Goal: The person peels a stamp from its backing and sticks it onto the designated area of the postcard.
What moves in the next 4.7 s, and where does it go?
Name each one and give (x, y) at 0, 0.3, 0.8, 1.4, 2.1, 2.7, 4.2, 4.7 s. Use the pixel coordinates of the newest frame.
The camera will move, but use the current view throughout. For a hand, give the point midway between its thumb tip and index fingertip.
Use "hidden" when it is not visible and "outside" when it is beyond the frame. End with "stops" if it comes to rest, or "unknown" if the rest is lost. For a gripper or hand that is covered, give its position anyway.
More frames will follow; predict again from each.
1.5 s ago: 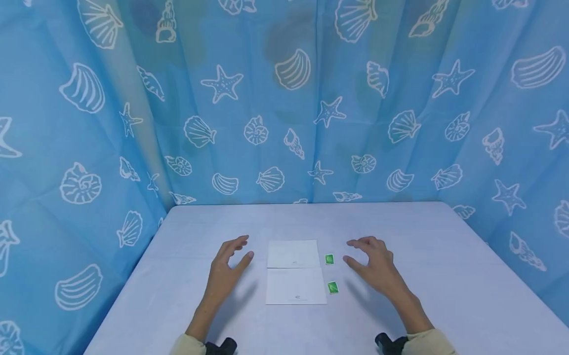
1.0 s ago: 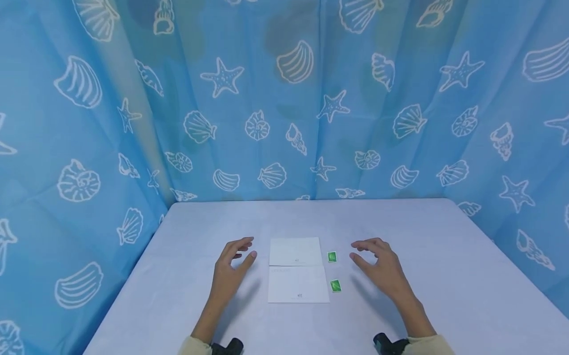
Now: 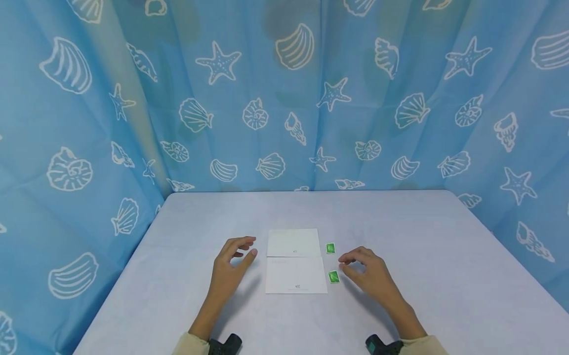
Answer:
green postage stamp: (334, 277) (334, 277) (334, 277) (335, 275) (334, 263) (333, 256) (324, 256) (317, 259)
left hand: (263, 242) (265, 243) (266, 244) (268, 245) (271, 247) (276, 249) (300, 263) (309, 270)
right hand: (341, 260) (341, 263) (339, 267) (339, 266) (340, 257) (340, 251) (333, 252) (325, 258)

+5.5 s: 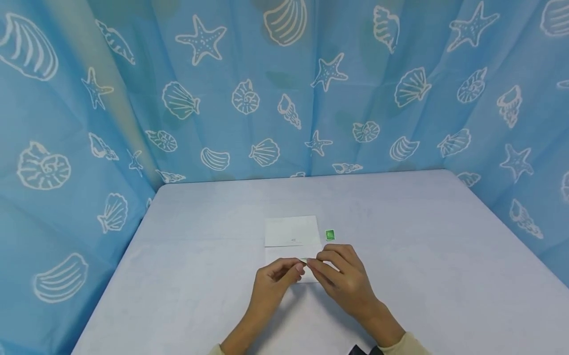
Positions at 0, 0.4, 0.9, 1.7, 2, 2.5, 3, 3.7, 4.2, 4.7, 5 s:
white stamp backing paper: hidden hidden hidden hidden hidden hidden (307, 261) (315, 252) (330, 250) (333, 262) (333, 262)
right hand: (313, 260) (310, 262) (309, 263) (309, 263) (310, 262) (311, 261) (314, 259) (325, 250) (337, 247) (340, 255) (340, 257)

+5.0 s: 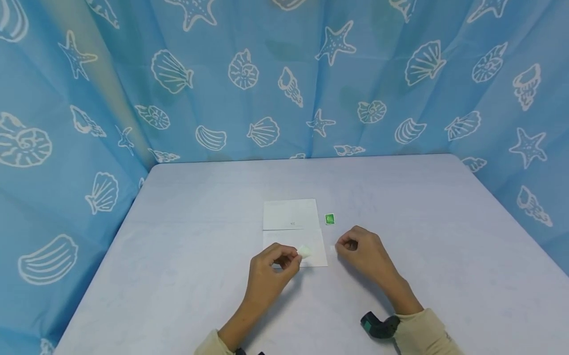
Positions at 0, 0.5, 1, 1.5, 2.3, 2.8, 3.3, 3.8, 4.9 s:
green postage stamp: (303, 252) (303, 252) (300, 248) (301, 251) (302, 250) (301, 254) (305, 249) (312, 243) (312, 240)
left hand: (303, 255) (304, 254) (298, 254) (300, 255) (301, 253) (300, 254) (301, 249) (281, 231) (272, 213)
right hand: (341, 244) (340, 237) (313, 248) (307, 251) (310, 249) (310, 251) (313, 248) (320, 242) (321, 240)

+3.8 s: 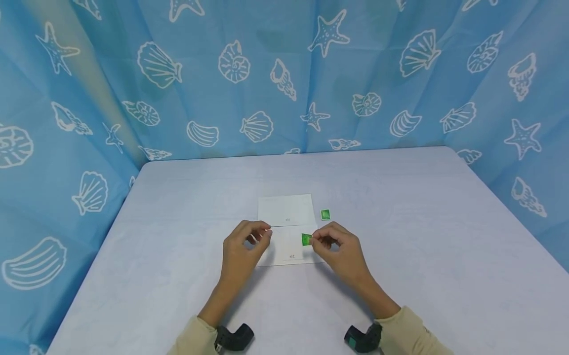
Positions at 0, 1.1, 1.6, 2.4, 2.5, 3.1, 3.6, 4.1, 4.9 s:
green postage stamp: (307, 240) (307, 237) (307, 235) (316, 221) (316, 221) (318, 208) (316, 204) (313, 200) (306, 198)
left hand: (275, 228) (266, 210) (266, 208) (266, 215) stops
right hand: (315, 239) (316, 236) (317, 235) (324, 223) (324, 222) (325, 208) (323, 204) (320, 200) (314, 198)

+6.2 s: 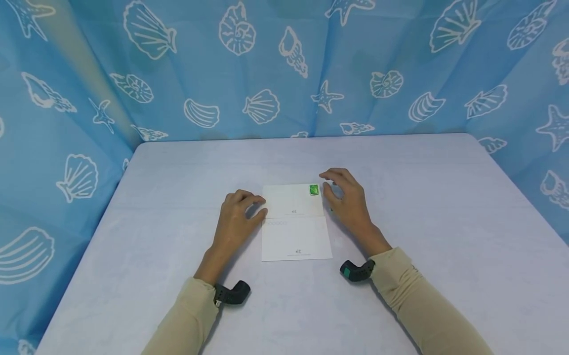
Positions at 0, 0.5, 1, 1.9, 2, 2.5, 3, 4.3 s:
right hand: (325, 181) (319, 189) (317, 194) (318, 195) (318, 194) (325, 184) (319, 191) (333, 201)

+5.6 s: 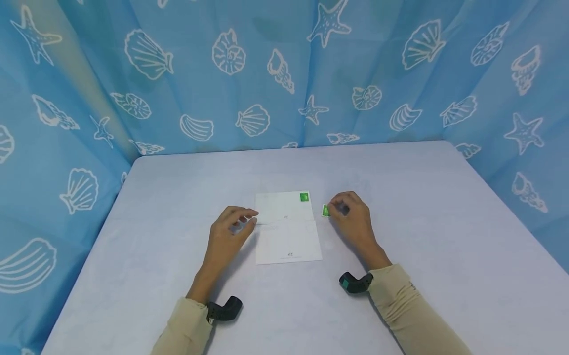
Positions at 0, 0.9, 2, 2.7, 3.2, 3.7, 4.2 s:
green postage stamp: (326, 210) (327, 205) (335, 193) (332, 192) stops
left hand: (262, 216) (265, 202) (267, 197) stops
right hand: (332, 205) (334, 198) (341, 187) (338, 185) stops

